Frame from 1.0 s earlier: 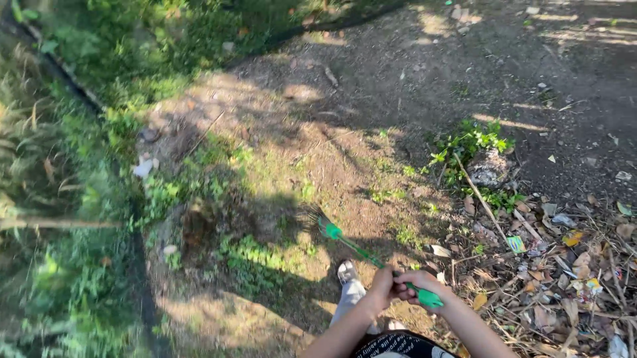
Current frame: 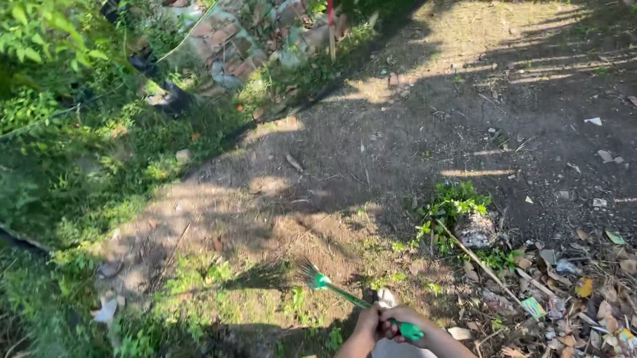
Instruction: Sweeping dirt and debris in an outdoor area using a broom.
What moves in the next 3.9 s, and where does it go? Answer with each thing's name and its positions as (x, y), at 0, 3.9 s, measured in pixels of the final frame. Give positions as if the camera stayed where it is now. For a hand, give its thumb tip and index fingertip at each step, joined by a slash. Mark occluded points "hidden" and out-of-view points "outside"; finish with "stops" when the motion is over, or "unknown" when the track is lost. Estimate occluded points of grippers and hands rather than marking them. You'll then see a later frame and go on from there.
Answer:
green-handled broom: (350, 297) (463, 68)
left hand: (376, 303)/(386, 310) (449, 94)/(446, 95)
right hand: (382, 317)/(387, 323) (421, 64)/(412, 67)

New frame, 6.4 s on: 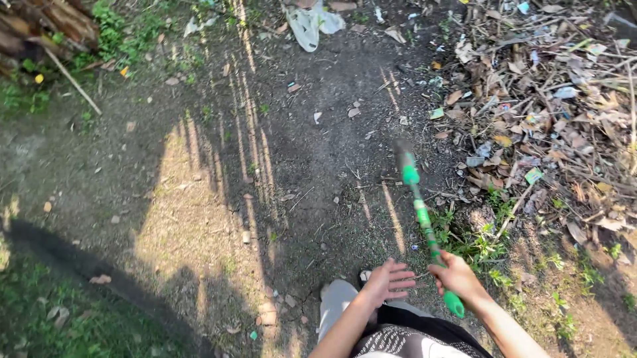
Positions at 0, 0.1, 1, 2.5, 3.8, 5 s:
green-handled broom: (423, 217) (394, 213) (384, 174) (354, 86) (382, 40) outside
left hand: (389, 259)/(404, 265) (379, 251)/(398, 260) (322, 200)/(336, 205) (353, 104)/(360, 114) (336, 32)/(343, 44) outside
right hand: (429, 267)/(428, 265) (413, 270)/(410, 256) (368, 216)/(370, 216) (372, 111)/(370, 112) (380, 58)/(381, 62) outside

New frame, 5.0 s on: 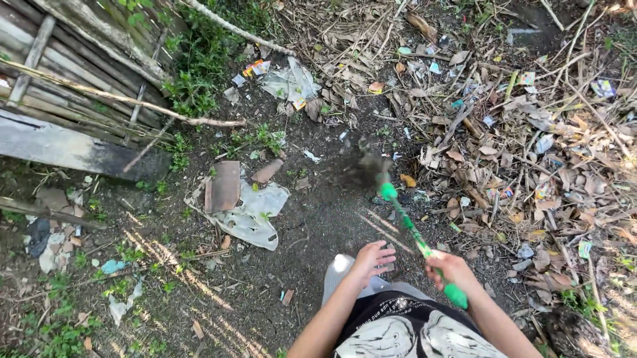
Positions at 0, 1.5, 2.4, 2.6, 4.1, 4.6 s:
green-handled broom: (410, 225) (277, 101) (300, 109) (335, 126) (326, 141) (389, 151)
left hand: (378, 245)/(383, 242) (280, 140)/(288, 145) (292, 144)/(298, 149) (294, 145)/(301, 148) (316, 172)/(318, 180) (313, 169)/(315, 178)
right hand: (428, 259)/(422, 255) (290, 131)/(290, 133) (303, 140)/(315, 139) (334, 160)/(346, 163) (324, 185)/(337, 181) (364, 193)/(381, 188)

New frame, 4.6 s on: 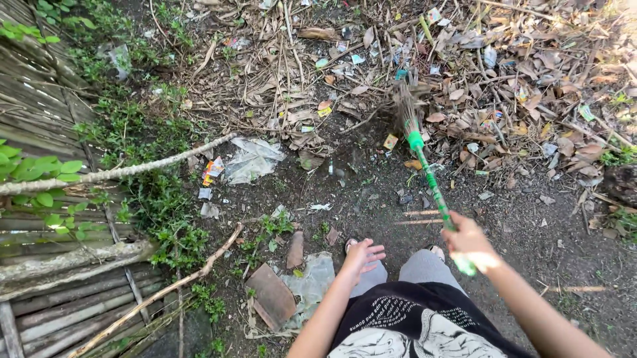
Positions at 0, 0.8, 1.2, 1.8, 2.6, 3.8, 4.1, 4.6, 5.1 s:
green-handled broom: (430, 177) (461, 192) (488, 203) (443, 305) (546, 257) outside outside outside outside
left hand: (367, 237)/(370, 240) (384, 247)/(387, 248) (423, 252)/(427, 249) (450, 290)/(452, 283) outside outside outside outside outside
right hand: (445, 232)/(449, 212) (480, 246)/(486, 227) (546, 277)/(532, 258) (532, 338)/(529, 335) (587, 309)/(582, 304) outside outside outside outside

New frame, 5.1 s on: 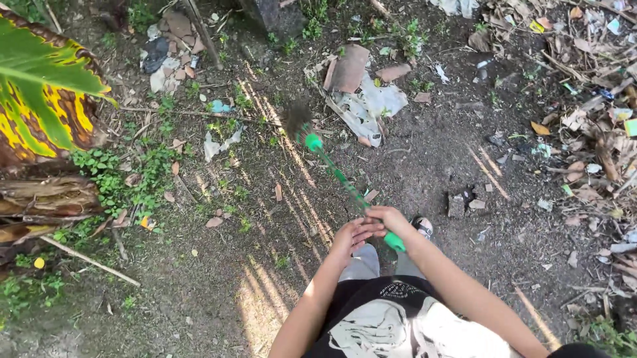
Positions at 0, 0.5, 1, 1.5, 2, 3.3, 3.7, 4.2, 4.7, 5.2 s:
green-handled broom: (340, 176) (367, 210) (392, 214) (418, 255) (500, 276) (475, 316) (469, 323) (456, 305) (501, 281) (448, 202)
small rectangular brown shard: (371, 196) (371, 196) (371, 196) (371, 196) (371, 196) (371, 196) (420, 236) (530, 157) stops
left hand: (354, 225)/(362, 220) (360, 228)/(368, 228) (361, 235)/(366, 232) (405, 275)/(409, 272) (409, 297)/(411, 290) (422, 309)/(420, 306) (442, 322)/(441, 321) (434, 312)/(433, 310) (428, 303)/(430, 300) (421, 249)/(424, 247)
right hand: (368, 217)/(366, 218) (392, 275)/(389, 262) (416, 260)/(415, 262) (436, 322)/(432, 318) (496, 327)/(497, 315) outside outside outside/(493, 351) (491, 346)/(496, 325) (469, 252)/(466, 242)

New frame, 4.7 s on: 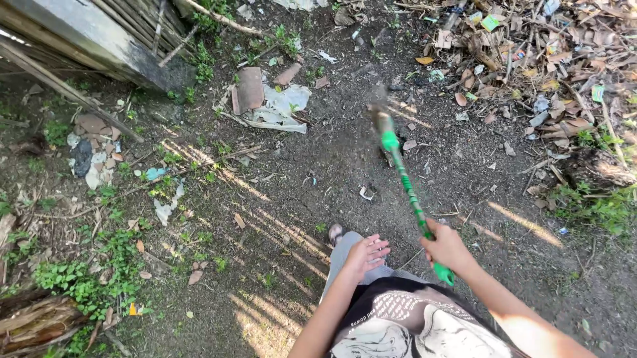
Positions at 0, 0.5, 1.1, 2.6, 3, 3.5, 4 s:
green-handled broom: (407, 185) (333, 144) (380, 135) (554, 122) (524, 152) (562, 190) (490, 266)
left hand: (370, 238)/(377, 236) (342, 195)/(349, 194) (356, 169)/(362, 173) (451, 159)/(460, 160) (437, 185)/(440, 184) (428, 252)/(431, 248) (473, 263)/(470, 267)
right hand: (421, 241)/(424, 224) (363, 173)/(367, 169) (391, 196)/(395, 181) (598, 161)/(588, 153) (565, 209)/(560, 187) (566, 251)/(566, 233) (551, 321)/(538, 301)

